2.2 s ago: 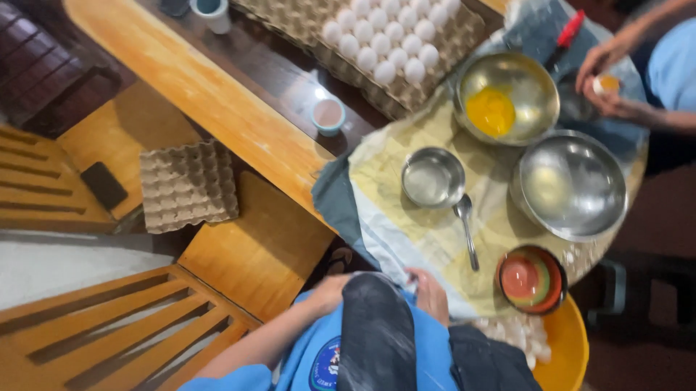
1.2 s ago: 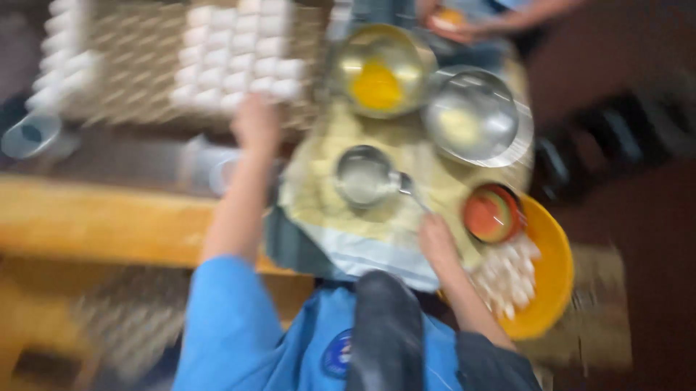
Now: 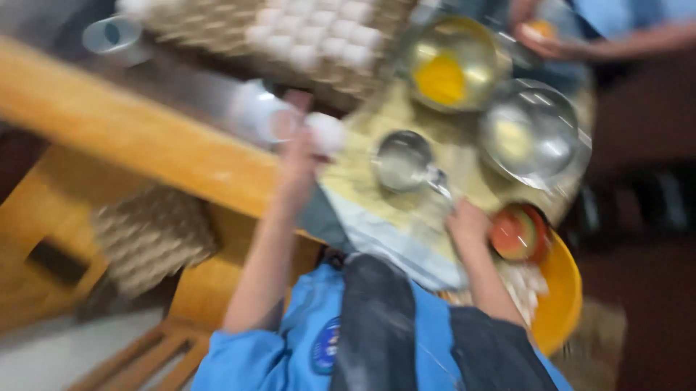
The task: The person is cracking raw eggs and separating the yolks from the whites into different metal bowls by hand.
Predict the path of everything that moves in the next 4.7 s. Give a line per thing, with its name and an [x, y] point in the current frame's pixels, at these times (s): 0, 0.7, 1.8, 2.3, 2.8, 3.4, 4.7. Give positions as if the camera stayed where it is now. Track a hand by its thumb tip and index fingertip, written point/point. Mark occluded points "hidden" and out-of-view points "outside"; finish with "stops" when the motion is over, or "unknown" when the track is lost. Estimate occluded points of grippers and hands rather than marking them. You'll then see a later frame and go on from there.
metal spoon: [444, 190] [464, 178] [436, 192] stops
white egg: [324, 134] [395, 151] [414, 159] [445, 202] [460, 219] [436, 220] [399, 218]
left hand: [302, 133]/[302, 118] [389, 155]/[389, 134] [409, 152]/[413, 144] [358, 197]/[371, 192] [383, 241]/[396, 237] [327, 237]/[340, 233] [402, 215]/[400, 198]
right hand: [448, 213]/[459, 206] [466, 211]/[462, 204] [437, 203]/[455, 184] [430, 205]/[450, 188] [452, 215]/[466, 208] [427, 216]/[444, 209] [430, 274]/[449, 252]

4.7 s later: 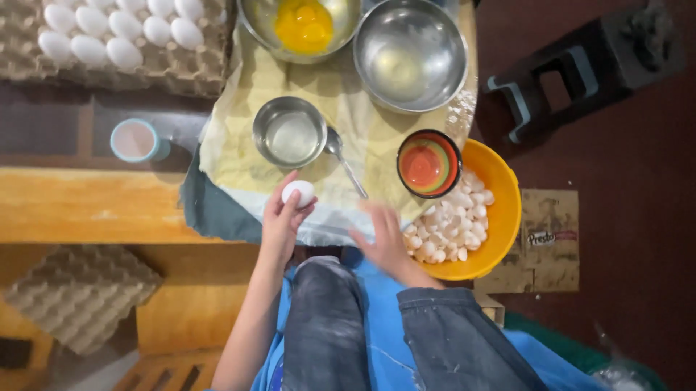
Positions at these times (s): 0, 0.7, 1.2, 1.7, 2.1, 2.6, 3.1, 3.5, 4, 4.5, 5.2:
metal spoon: [345, 162] [339, 154] [352, 150] [308, 128] [318, 136] [322, 135] [305, 138] [308, 123] [299, 136] stops
white egg: [298, 194] [254, 129] [275, 118] [277, 119] [284, 120] stops
left hand: [296, 191]/[293, 174] [249, 133]/[241, 109] [257, 113]/[277, 113] [274, 119]/[273, 101] [293, 124]/[287, 107] [286, 125]/[286, 109] [288, 126]/[282, 107] [279, 125]/[280, 109] [280, 125]/[282, 106] [281, 127]/[283, 107] [287, 127]/[287, 106]
right hand: [345, 238]/[356, 211] [349, 180]/[361, 177] [360, 173]/[364, 170] [334, 158]/[328, 146] [339, 164]/[335, 147] [341, 164]/[337, 151] [328, 167]/[322, 155] [331, 151]/[321, 139] [329, 160]/[320, 149] stops

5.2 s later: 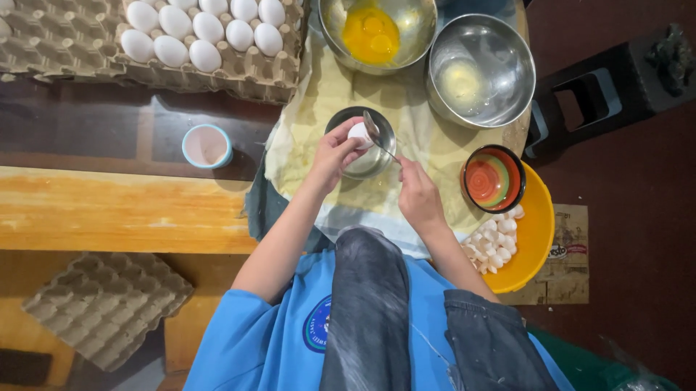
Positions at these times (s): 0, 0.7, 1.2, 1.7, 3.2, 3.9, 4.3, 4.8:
metal spoon: [382, 144] [374, 145] [383, 141] [376, 146] [422, 179] stops
right hand: [409, 172]/[397, 161] [402, 174]/[393, 160] [410, 169]/[398, 156] [411, 169]/[395, 154] [409, 160]/[409, 140] [363, 147]/[358, 134] [364, 141]/[358, 129] [372, 138]/[365, 116]

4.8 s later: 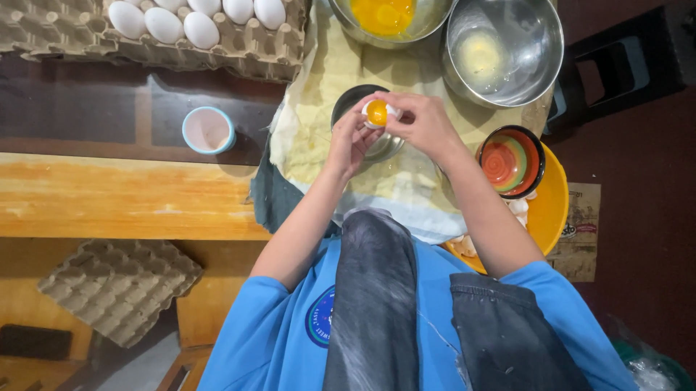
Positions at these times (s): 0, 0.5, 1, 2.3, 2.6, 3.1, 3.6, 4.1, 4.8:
white egg: [375, 113] [374, 113] [368, 117] [371, 117] [371, 118] [371, 119] [370, 120] [366, 119] [375, 129]
small white eggshell half: [393, 111] [406, 108] [411, 118] [432, 140] stops
egg yolk: [376, 113] [374, 112] [368, 117] [371, 117] [371, 118] [371, 119] [370, 120] [366, 119] [377, 130]
left hand: [369, 115]/[375, 96] [359, 114]/[373, 95] [355, 108]/[371, 97] [358, 107]/[376, 97] [357, 109]/[374, 99] [357, 110]/[374, 99] [359, 111]/[375, 101] [354, 110]/[370, 101] [357, 106]/[381, 109]
right hand: [386, 117]/[379, 92] [412, 104]/[402, 80] [417, 115]/[411, 95] [401, 147]/[393, 115] [388, 151]/[384, 116] [408, 143]/[399, 106] [395, 150]/[388, 113] [398, 145]/[389, 110] [372, 121]/[372, 119]

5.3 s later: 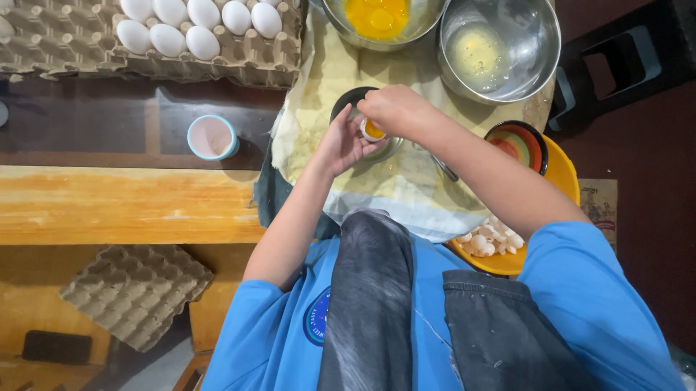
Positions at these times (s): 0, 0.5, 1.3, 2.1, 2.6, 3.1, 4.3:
white egg: [372, 129] [368, 115] [376, 89] [376, 100] [377, 97] [583, 116] [555, 217]
egg yolk: [374, 129] [370, 119] [367, 119] [370, 123] [369, 118] [365, 119] [383, 90]
left hand: [349, 102]/[380, 111] [358, 103]/[373, 104] [364, 98]/[376, 96] [369, 101]/[383, 100] [370, 103]/[380, 102] [365, 99]/[380, 95] [391, 61]/[407, 60]
right hand: [374, 117]/[375, 114] [377, 110]/[370, 96] [372, 92]/[396, 95] [384, 97]/[398, 101] [382, 96]/[392, 100] [584, 127]/[605, 117] [549, 221]/[543, 219]

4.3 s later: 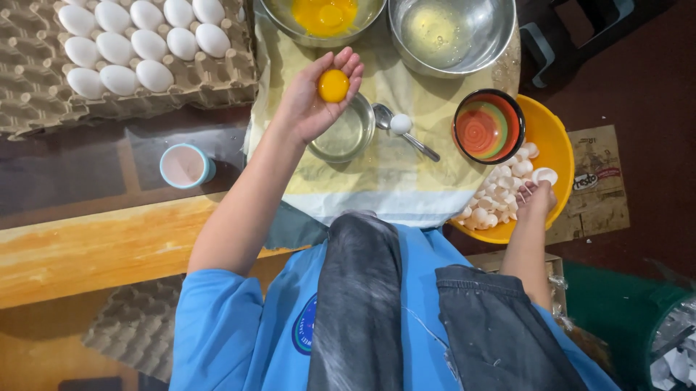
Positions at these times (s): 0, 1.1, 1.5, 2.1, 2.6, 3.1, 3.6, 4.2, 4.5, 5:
egg yolk: [333, 86] [336, 89] [333, 95] [331, 98] [332, 114] [341, 122] [341, 117] [352, 112] [357, 105] [360, 115]
left hand: [333, 55]/[350, 51] [335, 59]/[353, 56] [332, 66]/[349, 62] [327, 75]/[344, 69] [325, 94]/[343, 86] [314, 111]/[335, 95] [297, 121]/[317, 100] [297, 120]/[318, 103] [299, 108]/[321, 98] [341, 103]/[332, 88]
right hand: [540, 182]/[533, 182] [544, 184]/[531, 185] [531, 190]/[526, 184] [575, 181]/[578, 176] [410, 81]/[395, 78] [358, 92]/[331, 87] [356, 95]/[332, 90] [368, 92]/[346, 84] [371, 85]/[349, 77] [373, 98]/[351, 90]

